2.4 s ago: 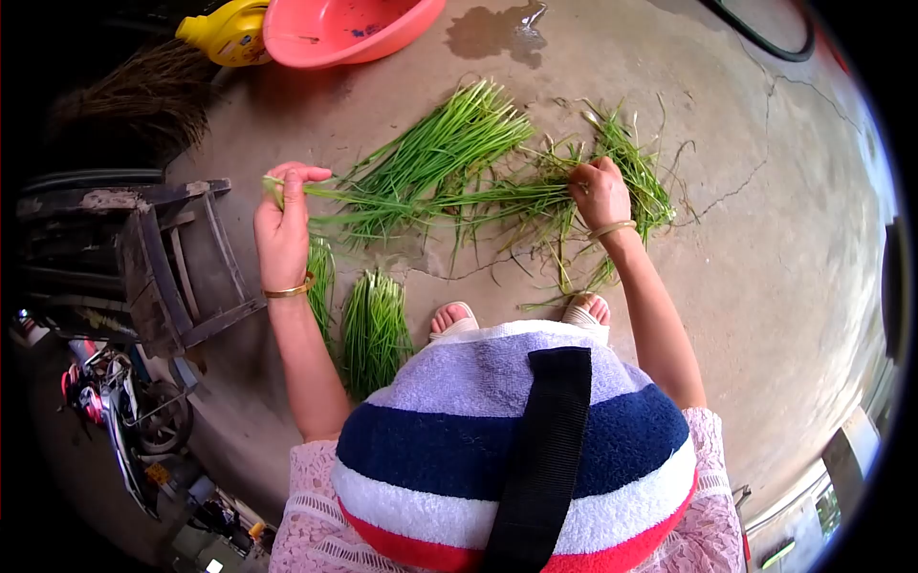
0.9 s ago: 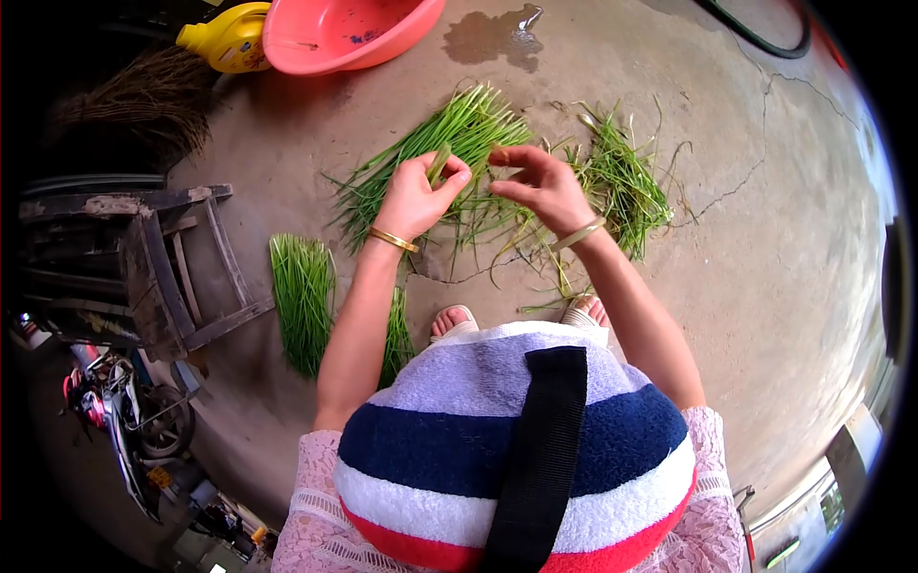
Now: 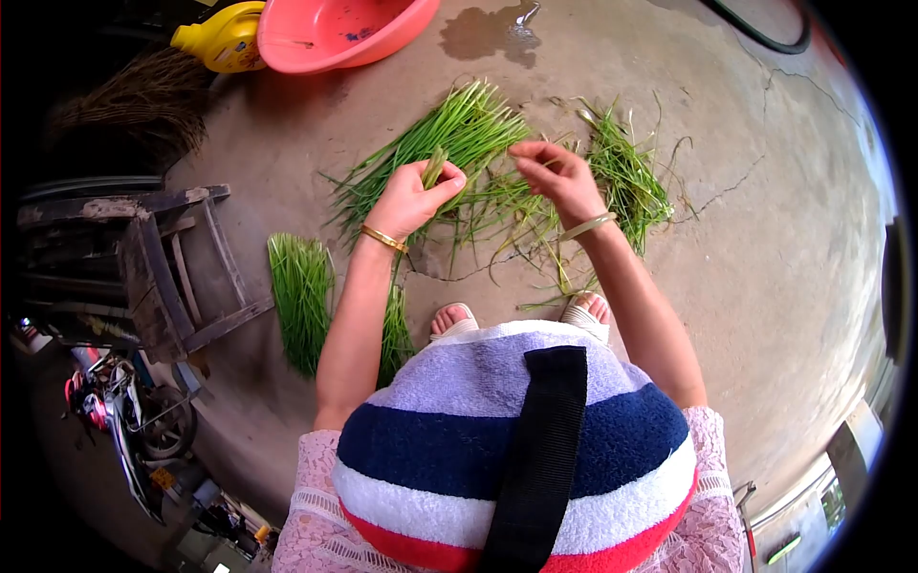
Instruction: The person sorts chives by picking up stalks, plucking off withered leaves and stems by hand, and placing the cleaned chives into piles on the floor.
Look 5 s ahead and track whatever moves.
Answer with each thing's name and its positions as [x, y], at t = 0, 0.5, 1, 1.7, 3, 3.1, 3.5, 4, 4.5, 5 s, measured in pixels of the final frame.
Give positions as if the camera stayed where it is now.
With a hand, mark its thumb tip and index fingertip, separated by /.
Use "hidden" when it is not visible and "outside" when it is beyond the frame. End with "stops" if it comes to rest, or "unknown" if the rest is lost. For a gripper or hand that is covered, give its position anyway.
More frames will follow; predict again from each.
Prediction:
small bunch of green chives: [430, 173] [439, 176] [442, 178] [454, 180] [460, 182] [461, 184] [333, 221] [266, 230] [426, 191] [472, 187]
left hand: [462, 179]/[460, 185] [473, 187]/[469, 177] [471, 184]/[466, 178] [481, 190]/[469, 186] [478, 189]/[473, 180] [477, 189]/[473, 182] [326, 163]/[330, 155] [235, 193]/[259, 193] [452, 174]/[454, 172] [501, 187]/[493, 177]
right hand: [519, 163]/[514, 155] [504, 161]/[503, 162] [494, 173]/[495, 169] [492, 171]/[498, 175] [494, 177]/[495, 171] [498, 175]/[499, 171] [633, 130]/[632, 118] [617, 168]/[625, 161] [571, 180]/[573, 174] [540, 163]/[541, 167]

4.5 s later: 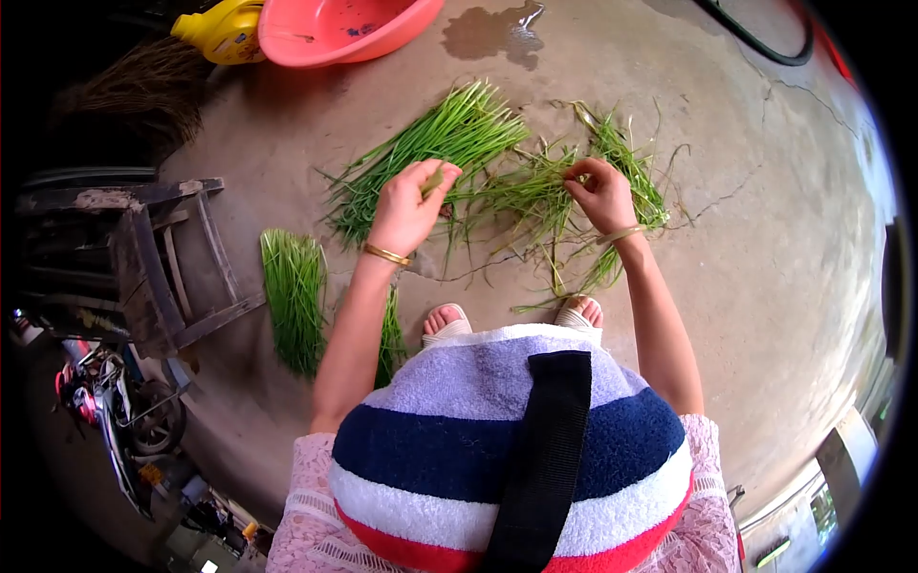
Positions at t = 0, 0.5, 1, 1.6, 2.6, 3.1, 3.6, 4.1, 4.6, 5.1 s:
small bunch of green chives: [425, 191] [471, 188] [446, 184] [409, 202] [483, 186] [415, 183] [460, 175] [471, 180] [451, 181] [466, 189]
left hand: [451, 174]/[453, 172] [500, 189]/[493, 179] [472, 189]/[465, 186] [439, 185]/[441, 187] [509, 198]/[503, 186] [457, 159]/[452, 156] [494, 177]/[490, 170] [500, 191]/[494, 181] [487, 190]/[485, 187] [486, 197]/[475, 194]
right hand: [569, 184]/[572, 178] [540, 166]/[541, 170] [547, 167]/[544, 162] [555, 165]/[557, 170] [571, 173]/[564, 172] [560, 174]/[566, 165] [521, 171]/[522, 167] [526, 173]/[529, 179] [501, 181]/[503, 180] [498, 188]/[504, 186]

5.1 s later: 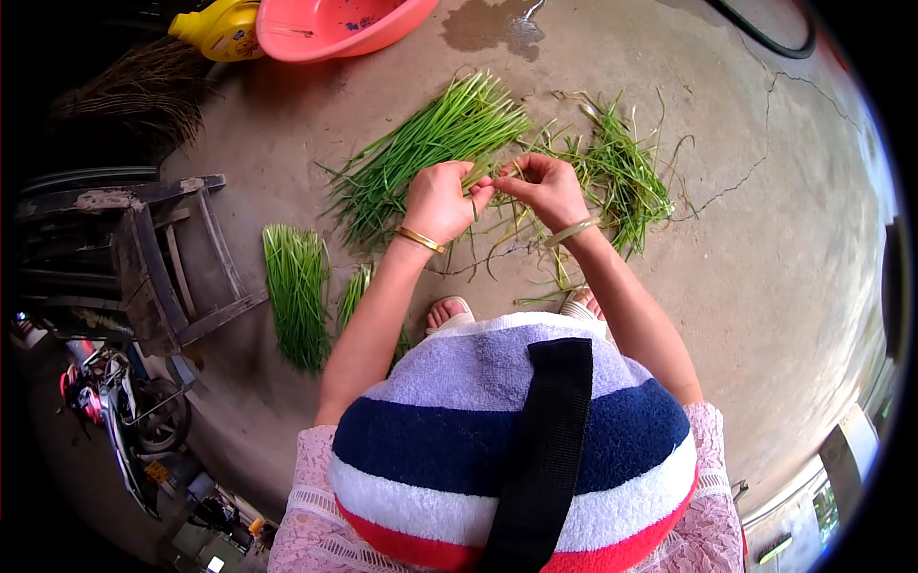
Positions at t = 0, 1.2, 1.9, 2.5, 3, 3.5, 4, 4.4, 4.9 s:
small bunch of green chives: [468, 180] [427, 181] [407, 190] [281, 235] [326, 226] [376, 226] [326, 226] [279, 207] [416, 207]
left hand: [488, 189]/[477, 186] [463, 179]/[460, 175] [449, 183]/[453, 169] [226, 194]/[231, 161] [304, 156]/[305, 142] [375, 156]/[379, 145] [278, 164]/[288, 156] [281, 171]/[298, 165] [439, 189]/[447, 178]
right hand: [501, 180]/[506, 177] [479, 184]/[480, 186] [469, 210]/[474, 203] [569, 195]/[572, 198] [578, 192]/[588, 187] [484, 193]/[488, 179] [581, 167]/[570, 165] [619, 198]/[628, 191] [549, 228]/[553, 222]

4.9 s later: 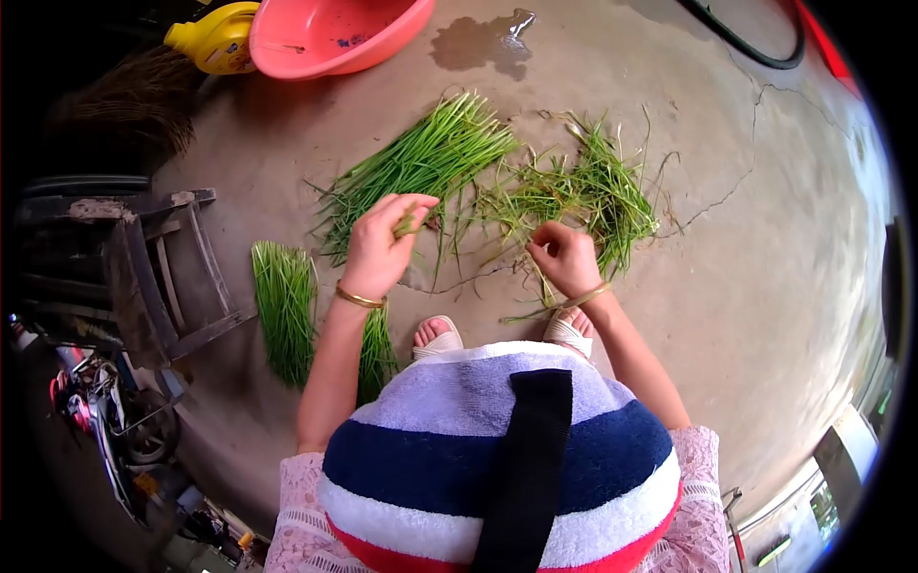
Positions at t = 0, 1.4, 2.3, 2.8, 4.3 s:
small bunch of green chives: [402, 229] [254, 238] [315, 255] [291, 243] [347, 225]
left hand: [424, 211]/[431, 200] [152, 245]/[159, 207] [224, 200]/[250, 161] [214, 220]/[227, 199] [292, 182]/[306, 158]
right hand: [533, 248]/[538, 243] [584, 204]/[602, 213] [413, 237]/[410, 224] [479, 224]/[488, 215] [475, 276]/[476, 269]

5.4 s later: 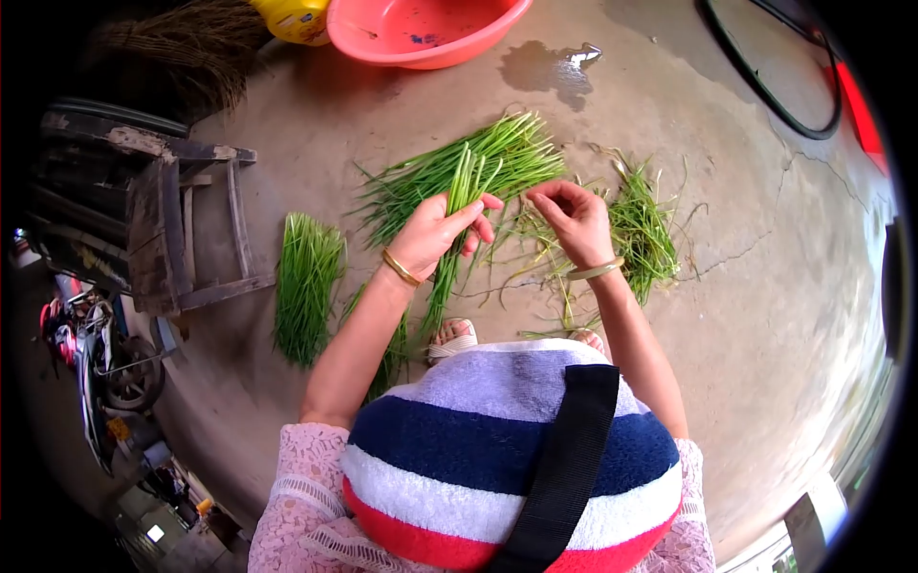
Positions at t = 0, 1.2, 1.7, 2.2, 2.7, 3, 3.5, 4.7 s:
small bunch of green chives: [456, 229] [467, 232] [477, 230] [473, 240] [464, 242] [423, 220] [343, 205] [342, 340]
left hand: [481, 204]/[497, 208] [500, 208]/[509, 208] [508, 216]/[513, 216] [504, 223]/[516, 221] [476, 195]/[497, 202] [418, 173]/[437, 181] [294, 152]/[311, 146] [353, 310]/[340, 301]
right hand: [535, 197]/[532, 195] [526, 203]/[529, 200] [525, 207]/[532, 197] [519, 218]/[527, 216] [519, 255]/[523, 252] [633, 227]/[630, 234] [628, 252]/[629, 223] [614, 250]/[618, 245]

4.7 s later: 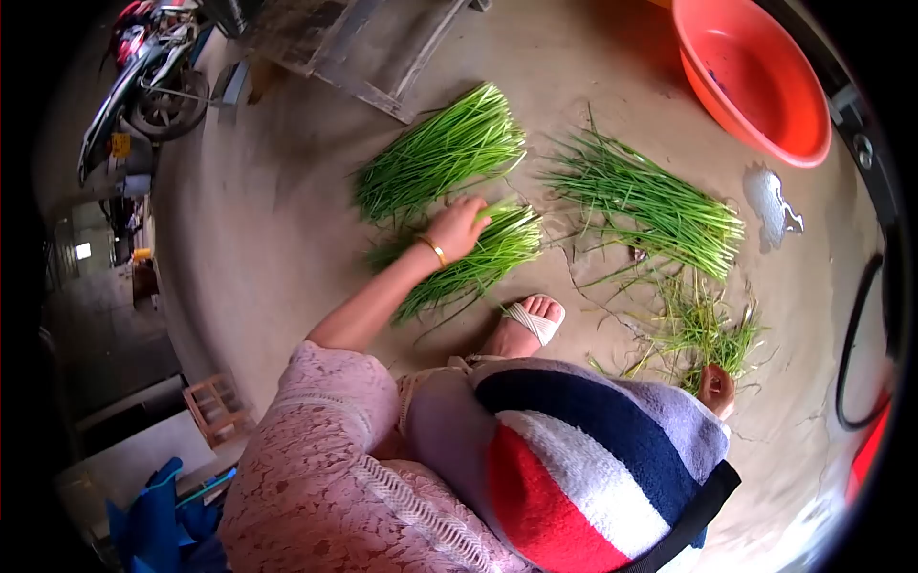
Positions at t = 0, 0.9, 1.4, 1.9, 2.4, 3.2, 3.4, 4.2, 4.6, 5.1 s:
left hand: [488, 221]/[481, 202] [510, 267]/[496, 232] [502, 253]/[503, 243] [517, 224]/[514, 221] [514, 222]/[512, 218] [501, 212]/[500, 208] [505, 211]/[505, 210] [540, 216]/[530, 221] [675, 257]/[693, 194] [683, 206]/[689, 192]
right hand: [707, 368]/[711, 367] [706, 367]/[712, 369] [704, 363]/[712, 359] [695, 362]/[700, 360] [696, 360]/[699, 358] [695, 361]/[697, 359] [693, 361]/[697, 360] [694, 361]/[692, 370] [690, 358]/[709, 351] [690, 340]/[701, 335]

